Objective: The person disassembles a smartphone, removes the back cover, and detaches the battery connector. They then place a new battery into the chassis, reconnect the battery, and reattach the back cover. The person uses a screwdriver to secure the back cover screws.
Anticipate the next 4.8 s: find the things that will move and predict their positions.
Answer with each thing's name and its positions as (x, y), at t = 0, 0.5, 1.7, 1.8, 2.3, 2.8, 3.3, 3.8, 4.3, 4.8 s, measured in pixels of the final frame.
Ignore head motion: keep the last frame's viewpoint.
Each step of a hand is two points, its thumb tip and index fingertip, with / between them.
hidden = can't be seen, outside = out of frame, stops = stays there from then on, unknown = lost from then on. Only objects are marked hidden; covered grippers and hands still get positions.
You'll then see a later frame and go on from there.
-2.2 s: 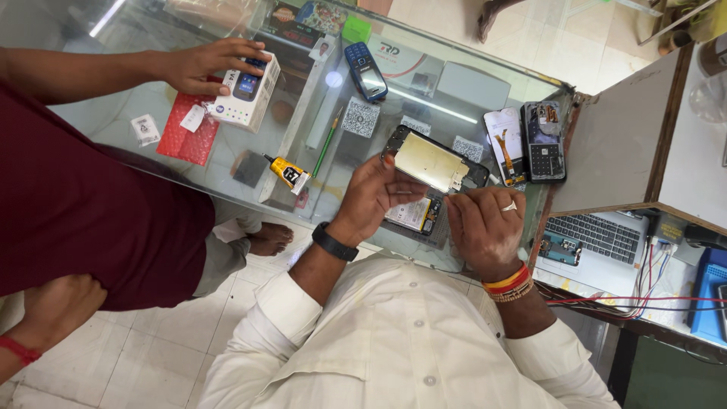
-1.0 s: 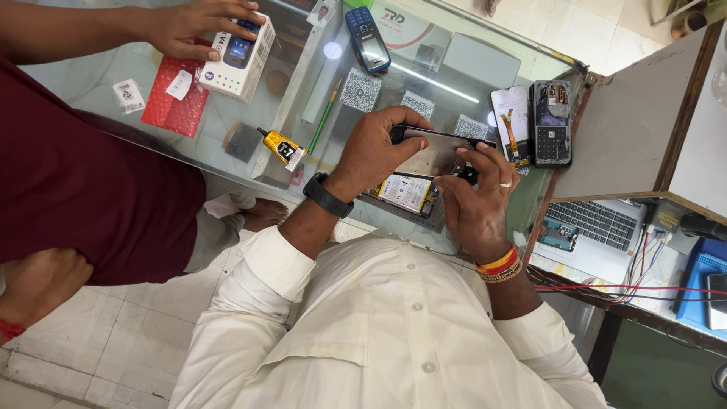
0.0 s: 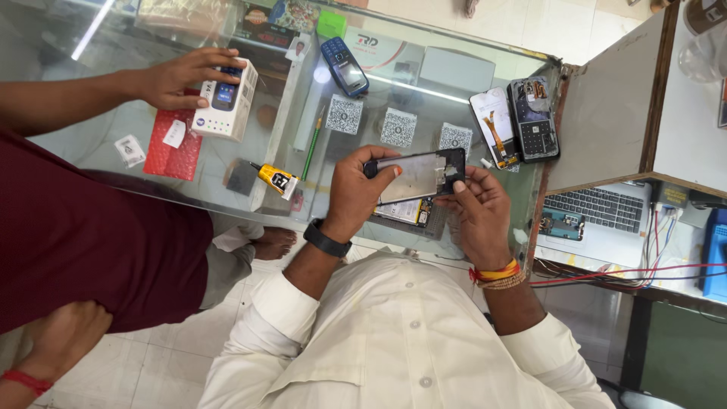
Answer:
black phone back frame with metal plate: (415, 177) (406, 187) (407, 157) (407, 154) (409, 149) (404, 145) (420, 171) (413, 185) (407, 215) (398, 232)
left hand: (401, 170)/(399, 158) (400, 173)/(397, 163) (403, 156)/(399, 146) (404, 155)/(400, 144) (404, 150)/(399, 139) (399, 149)/(395, 136) (419, 172)/(414, 163) (411, 184)/(405, 177) (373, 195)/(378, 162) (357, 225)/(363, 214)
right hand: (459, 182)/(458, 167) (446, 162)/(439, 154) (412, 214)/(408, 202) (412, 211)/(409, 201) (412, 213)/(406, 211) (489, 199)/(493, 211) (462, 193)/(457, 184) (436, 194)/(429, 192) (433, 218)/(423, 216) (426, 223)/(411, 227)

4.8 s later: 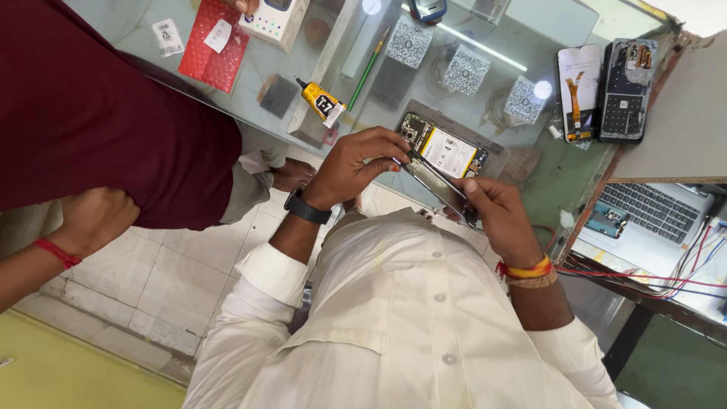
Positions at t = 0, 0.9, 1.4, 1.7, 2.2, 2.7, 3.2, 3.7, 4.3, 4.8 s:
black phone back frame with metal plate: (437, 187) (431, 190) (432, 181) (433, 177) (436, 170) (440, 163) (441, 153) stops
left hand: (397, 170)/(407, 160) (390, 174)/(395, 164) (394, 166)/(397, 153) (396, 162)/(398, 149) (395, 155)/(403, 137) (395, 144)/(402, 125) (399, 137)/(403, 116) (401, 131)/(405, 112) stops
right hand: (467, 184)/(449, 186) (462, 224)/(474, 203) (468, 210)/(473, 200) (471, 202)/(475, 192) (478, 195)/(482, 184) (485, 181)/(490, 170) (488, 170)/(494, 157) (489, 162)/(494, 149) stops

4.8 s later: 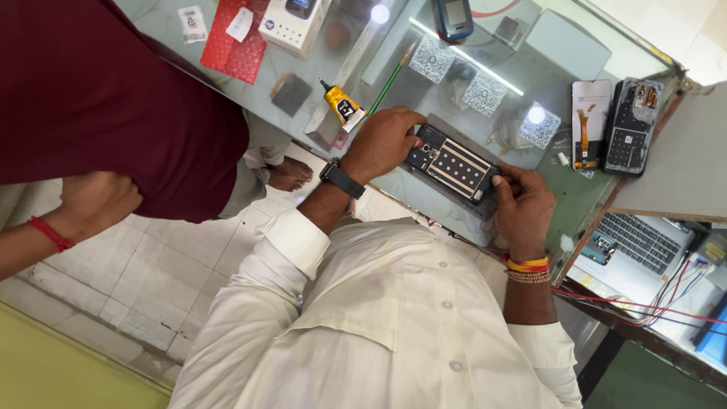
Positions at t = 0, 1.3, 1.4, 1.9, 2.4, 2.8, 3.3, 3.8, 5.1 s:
black phone back frame with metal plate: (452, 164) (438, 153) (438, 152) (438, 157) (452, 166) (447, 164) (445, 165) (453, 168) (452, 169)
left hand: (418, 142)/(423, 123) (408, 152)/(434, 109) (411, 155)/(436, 112) (416, 161)/(439, 120) (425, 149)/(430, 139) (423, 150)/(430, 135) (419, 175)/(437, 137) (443, 160)/(457, 144) (463, 200)/(488, 165)
right hand: (497, 179)/(503, 168) (424, 177)/(420, 148) (424, 176)/(420, 148) (423, 177)/(420, 149) (451, 189)/(474, 150) (441, 190)/(461, 151) (435, 191)/(459, 150) (459, 195)/(468, 165) (465, 207)/(495, 173)

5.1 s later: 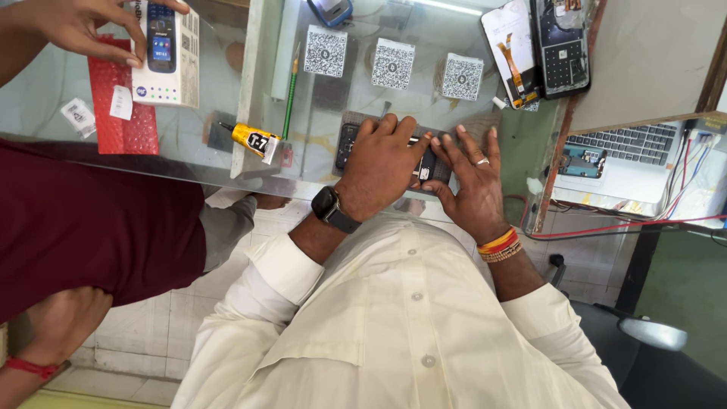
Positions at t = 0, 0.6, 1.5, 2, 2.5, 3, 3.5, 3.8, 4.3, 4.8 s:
left hand: (417, 180)/(427, 136) (418, 182)/(431, 137) (421, 188)/(431, 136) (423, 180)/(430, 139) (423, 185)/(428, 138) (421, 184)/(425, 144) (425, 189)/(426, 144) (427, 191)/(429, 137) (425, 185)/(425, 127) (406, 173)/(424, 119)
right hand: (422, 186)/(438, 142) (427, 191)/(430, 167) (444, 180)/(427, 164) (437, 192)/(427, 166) (428, 177)/(426, 163) (426, 181)/(425, 162) (430, 176)/(425, 159) (436, 174)/(428, 162) (417, 188)/(423, 155) (418, 183)/(422, 154)

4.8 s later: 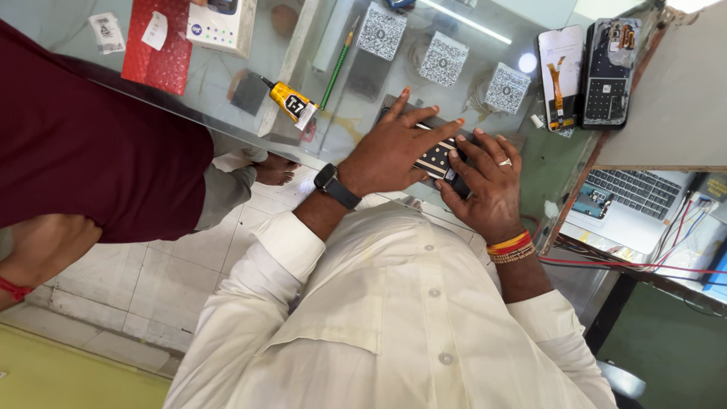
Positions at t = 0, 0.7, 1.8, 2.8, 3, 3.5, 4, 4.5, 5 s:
left hand: (430, 171)/(462, 121) (371, 128)/(377, 104) (381, 147)/(376, 143) (386, 153)/(372, 139) (382, 152)/(374, 143) (376, 146)/(374, 143) stops

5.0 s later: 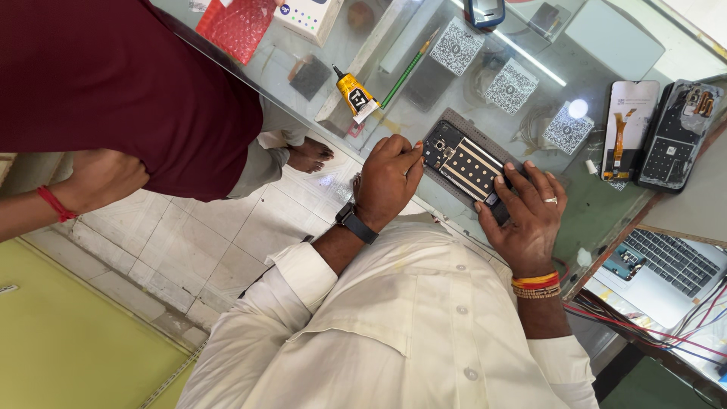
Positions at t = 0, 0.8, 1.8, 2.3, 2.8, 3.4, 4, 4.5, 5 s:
left hand: (422, 159)/(424, 149) (425, 162)/(423, 147) (423, 155)/(423, 152) (417, 165)/(421, 143) (422, 171)/(438, 153) (389, 183)/(403, 158) (307, 169)/(316, 145) (320, 209)/(316, 178) (469, 189)/(499, 149)

